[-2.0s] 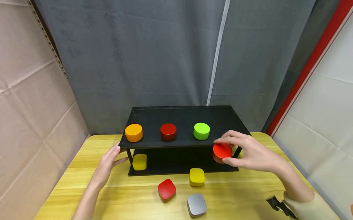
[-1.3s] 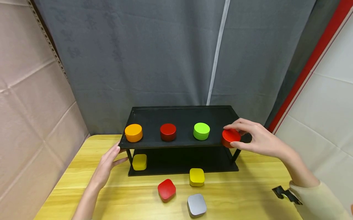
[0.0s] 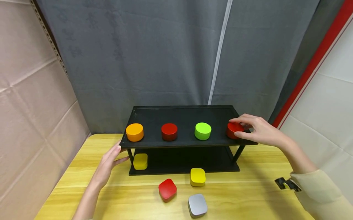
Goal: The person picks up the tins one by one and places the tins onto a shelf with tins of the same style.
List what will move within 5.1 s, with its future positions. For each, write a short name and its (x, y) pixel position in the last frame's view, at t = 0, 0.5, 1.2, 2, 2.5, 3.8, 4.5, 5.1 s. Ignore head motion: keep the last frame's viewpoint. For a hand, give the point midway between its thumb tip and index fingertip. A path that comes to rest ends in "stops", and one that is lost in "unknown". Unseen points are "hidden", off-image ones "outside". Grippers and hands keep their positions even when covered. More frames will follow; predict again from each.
right hand: (234, 129) (234, 129) (237, 130) (233, 141) (221, 149) (185, 167) (171, 177) (165, 184)

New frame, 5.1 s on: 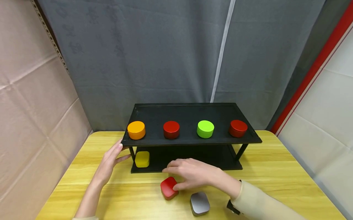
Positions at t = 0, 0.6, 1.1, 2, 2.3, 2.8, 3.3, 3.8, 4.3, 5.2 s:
red square tin: (169, 188) (170, 189) (169, 189) (169, 174) (170, 168) (169, 162) (171, 159) stops
right hand: (167, 183) (166, 189) (166, 191) (166, 175) (168, 169) (168, 163) (169, 160) (169, 160) (169, 159) (180, 158)

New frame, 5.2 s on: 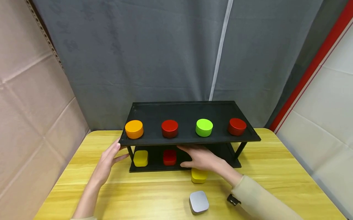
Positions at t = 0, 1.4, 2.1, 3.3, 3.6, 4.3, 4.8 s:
yellow square tin: (199, 175) (199, 174) (201, 174) (205, 162) (205, 159) (203, 156) (202, 156)
right hand: (178, 157) (196, 175) (198, 175) (203, 164) (203, 161) (202, 157) (201, 157)

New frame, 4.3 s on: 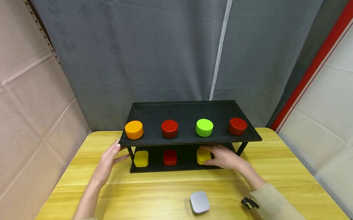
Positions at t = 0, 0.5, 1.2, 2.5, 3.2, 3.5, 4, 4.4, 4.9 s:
right hand: (202, 157) (202, 157) (200, 157) (204, 157) (200, 168) (197, 176) (193, 190) (191, 200) (192, 208)

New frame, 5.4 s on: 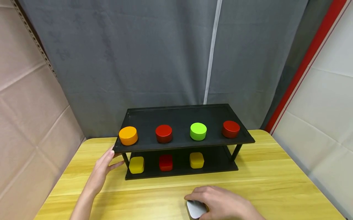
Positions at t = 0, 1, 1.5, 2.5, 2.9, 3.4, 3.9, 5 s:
silver square tin: (196, 210) (201, 202) (206, 193) (217, 179) (220, 176) (224, 172) (226, 166) (226, 157)
right hand: (189, 214) (195, 204) (201, 197) (213, 182) (216, 179) (221, 175) (222, 169) (221, 157)

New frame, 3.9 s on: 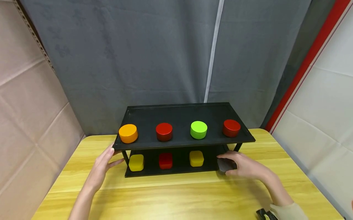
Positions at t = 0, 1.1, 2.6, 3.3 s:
silver square tin: (226, 165) (226, 156) stops
right hand: (222, 167) (221, 156) stops

